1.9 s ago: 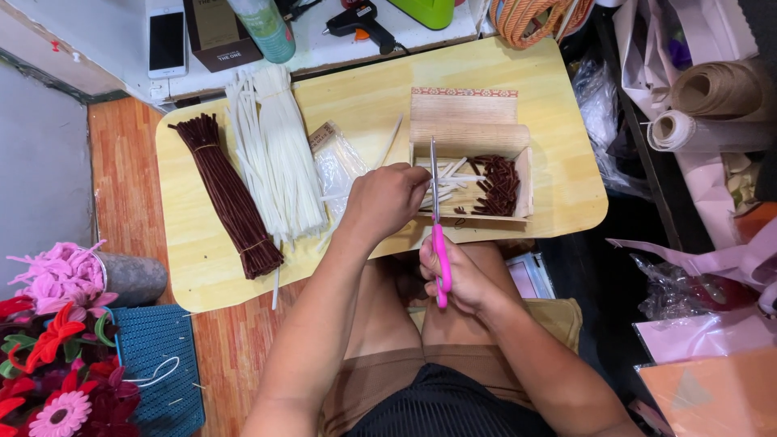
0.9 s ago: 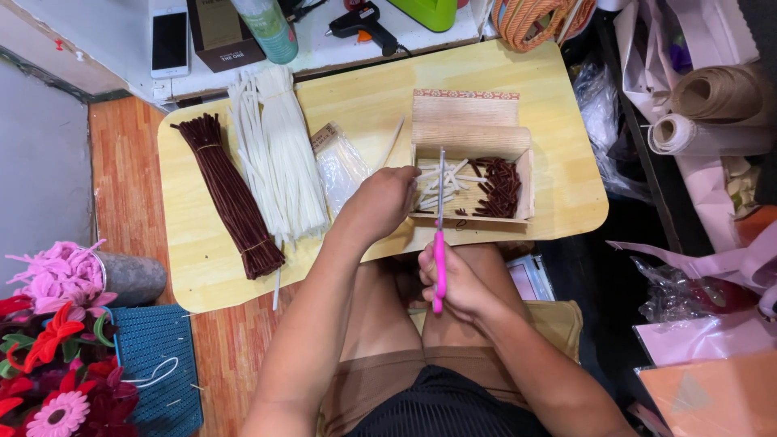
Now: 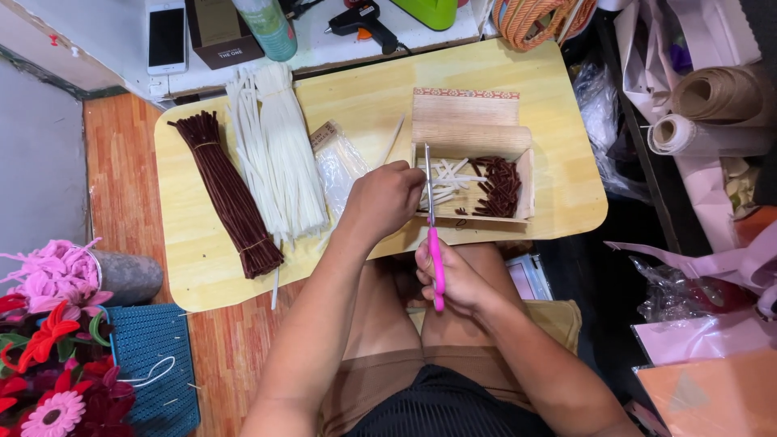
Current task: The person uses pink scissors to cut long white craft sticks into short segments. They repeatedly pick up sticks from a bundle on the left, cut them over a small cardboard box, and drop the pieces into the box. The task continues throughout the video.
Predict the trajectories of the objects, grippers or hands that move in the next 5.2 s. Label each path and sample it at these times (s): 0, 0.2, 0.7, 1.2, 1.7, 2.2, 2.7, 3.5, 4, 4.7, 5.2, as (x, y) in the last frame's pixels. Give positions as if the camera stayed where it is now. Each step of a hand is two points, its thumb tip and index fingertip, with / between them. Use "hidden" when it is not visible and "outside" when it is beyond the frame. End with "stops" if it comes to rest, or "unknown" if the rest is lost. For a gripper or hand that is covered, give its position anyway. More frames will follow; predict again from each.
pink-handled scissors: (432, 232) (432, 232) (431, 236) (439, 231) (433, 235) (434, 238) (451, 237) (441, 235) stops
white pipe cleaner stick: (422, 183) (422, 185) (413, 178) (412, 185) (419, 186) (424, 191) (434, 168) hidden hidden hidden hidden
white pipe cleaner stick: (385, 159) (385, 159) (385, 159) (385, 159) (385, 159) (385, 159) (385, 159) (374, 160) (395, 160) (394, 186) (390, 189)
left hand: (414, 185)/(418, 189) (415, 186)/(417, 193) (404, 186)/(413, 180) (404, 158)/(422, 178) (413, 188)/(418, 204) (419, 192)/(421, 207) (430, 173)/(431, 167) (387, 163)/(382, 141) (419, 162)/(422, 153) (425, 188)/(423, 197) (416, 189)/(422, 189)
right hand: (417, 244)/(423, 257) (419, 244)/(424, 260) (415, 257)/(421, 263) (425, 246)/(429, 258) (420, 253)/(428, 263) (422, 254)/(429, 267) (444, 241)/(443, 261) (429, 247)/(433, 260) (434, 255)/(427, 253) (428, 246)/(426, 254) (431, 239)/(430, 254)

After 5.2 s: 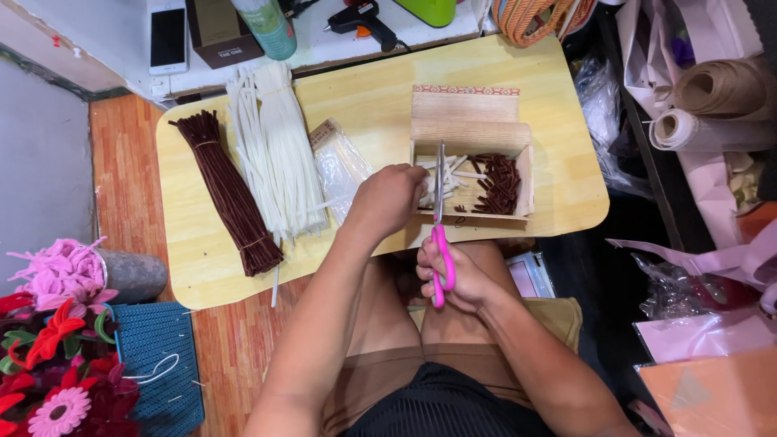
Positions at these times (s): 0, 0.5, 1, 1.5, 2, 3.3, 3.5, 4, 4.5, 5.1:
white pipe cleaner stick: (386, 187) (378, 179) (388, 189) (388, 189) (384, 191) (411, 185) (410, 175) (413, 189) (410, 195) (419, 191)
left hand: (415, 188)/(421, 188) (406, 178)/(413, 164) (422, 182)/(422, 191) (419, 185)/(420, 196) (412, 189)/(415, 198) (419, 183)/(423, 190) (410, 156)/(420, 188) (411, 174)/(416, 205) (411, 178)/(412, 202) (412, 195)/(418, 212)
right hand: (430, 238)/(429, 252) (432, 244)/(436, 248) (423, 247)/(426, 253) (424, 249)/(427, 261) (428, 248)/(424, 260) (429, 249)/(434, 262) (431, 244)/(430, 254) (425, 251)/(435, 260) (421, 255)/(430, 262) (418, 255)/(427, 266)

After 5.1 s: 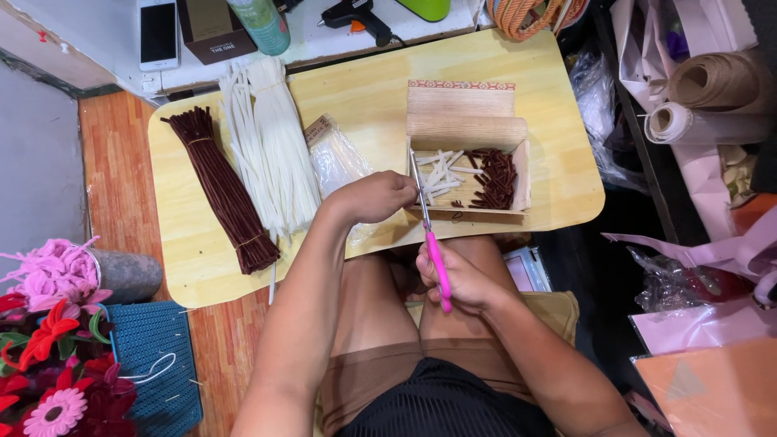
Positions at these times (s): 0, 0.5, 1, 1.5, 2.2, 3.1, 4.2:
pink-handled scissors: (430, 233) (434, 235) (477, 227) (492, 217) (467, 232) (321, 159) (455, 249)
white pipe cleaner stick: (415, 189) (419, 184) (438, 158) hidden hidden hidden hidden
white pipe cleaner stick: hidden hidden hidden hidden hidden (308, 193) (383, 179)
left hand: (410, 194)/(415, 210) (414, 180)/(415, 200) (433, 166)/(435, 160) (440, 185)/(448, 182) (295, 194)/(287, 180) (303, 195)/(299, 181) (395, 176)/(406, 166)
right hand: (415, 254)/(425, 264) (422, 254)/(426, 265) (484, 234)/(461, 247) (485, 219)/(474, 234) (448, 251)/(449, 253) (314, 194)/(325, 181) (436, 278)/(434, 269)

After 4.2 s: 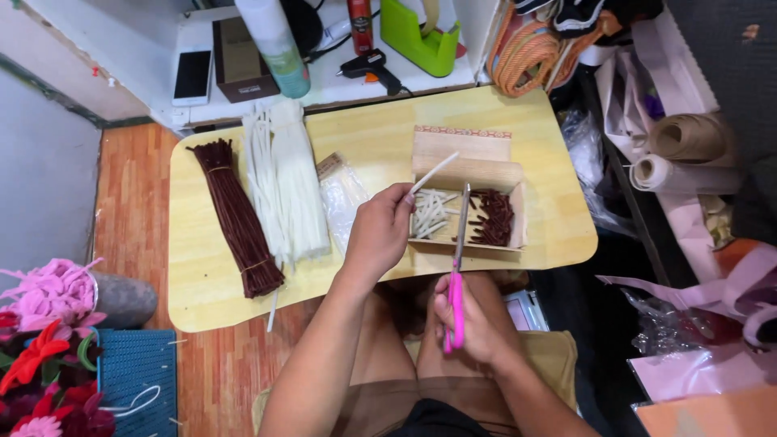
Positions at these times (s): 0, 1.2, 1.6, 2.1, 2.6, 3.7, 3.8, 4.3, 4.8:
pink-handled scissors: (456, 273) (437, 253) (442, 258) (454, 253) (436, 255) (438, 261) (436, 262) (436, 259) (440, 256)
white pipe cleaner stick: (395, 204) (394, 207) (376, 217) (378, 214) (391, 217) (398, 213) (398, 214) (413, 212) (421, 215)
left hand: (406, 202)/(415, 194) (416, 213)/(421, 220) (413, 212)/(413, 218) (416, 208)/(415, 204) (414, 219)/(416, 225) (406, 221)/(411, 215) (408, 221)/(410, 216) (417, 214)/(420, 227) (417, 219)/(420, 227)
right hand: (438, 299)/(437, 292) (431, 260)/(428, 276) (435, 267)/(429, 281) (440, 266)/(444, 278) (422, 272)/(427, 282) (424, 285)/(429, 286) (423, 286)/(428, 287) (424, 281)/(428, 285) (426, 273)/(431, 285)

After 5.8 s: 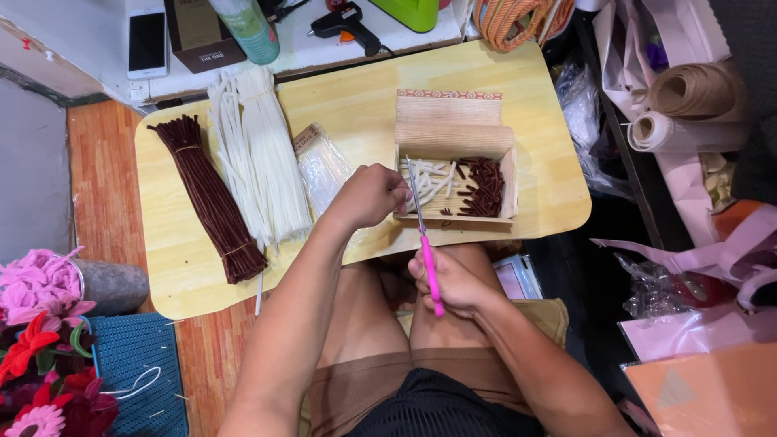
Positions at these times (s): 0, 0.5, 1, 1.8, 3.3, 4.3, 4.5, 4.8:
pink-handled scissors: (424, 239) (418, 248) (424, 242) (421, 238) (408, 235) (306, 170) (304, 181) (339, 225)
white pipe cleaner stick: (403, 191) (387, 195) (397, 192) (404, 192) hidden hidden hidden hidden
white pipe cleaner stick: hidden hidden hidden hidden hidden (291, 196) (289, 203) (296, 214)
left hand: (405, 194)/(404, 207) (387, 143)/(401, 205) (394, 188)/(400, 208) (404, 197)/(406, 215) (283, 196)/(276, 195) (290, 204)/(286, 195) (286, 204)/(284, 196) (274, 203)/(273, 194)
right hand: (408, 259)/(422, 271) (403, 275)/(416, 276) (408, 265)/(418, 268) (409, 258)/(415, 269) (387, 256)/(397, 260) (300, 207)/(314, 197) (294, 221)/(312, 212) (317, 265)/(332, 258)

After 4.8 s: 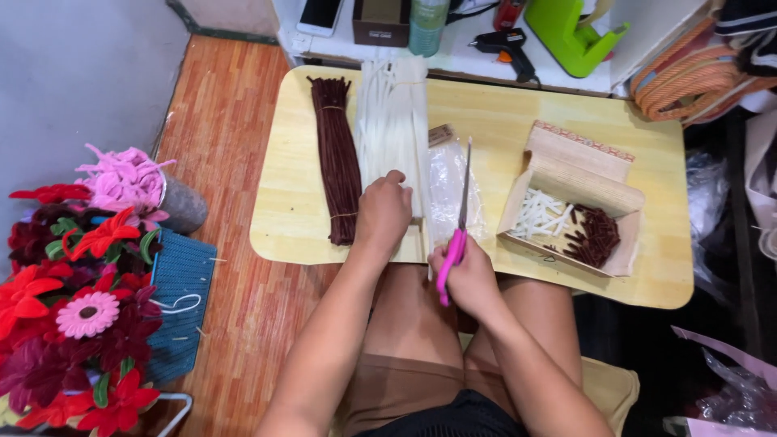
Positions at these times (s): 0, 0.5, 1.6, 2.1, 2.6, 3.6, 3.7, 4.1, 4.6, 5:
pink-handled scissors: (460, 231) (501, 293) (528, 266) (525, 265) (532, 271) (517, 268) (517, 267) (522, 270) (514, 270) (523, 271)
white pipe cleaner stick: (424, 206) (484, 229) (469, 217) (461, 217) (467, 219) (473, 223) (473, 220) (492, 217) (508, 227) (512, 226)
left hand: (405, 189)/(402, 181) (496, 189)/(501, 188) (531, 224)/(522, 226) (528, 220)/(520, 223) (521, 219)/(514, 222) (520, 222)/(517, 228) (518, 219)/(516, 225) (516, 219)/(515, 223) (512, 226)/(509, 242) (514, 227)/(509, 242)
right hand: (427, 260)/(439, 258) (464, 311)/(483, 314) (512, 279)/(505, 291) (509, 275)/(504, 287) (510, 283)/(509, 293) (503, 276)/(501, 292) (501, 277)/(501, 292) (503, 283)/(505, 295) (498, 285)/(498, 293) (503, 284)/(511, 302)

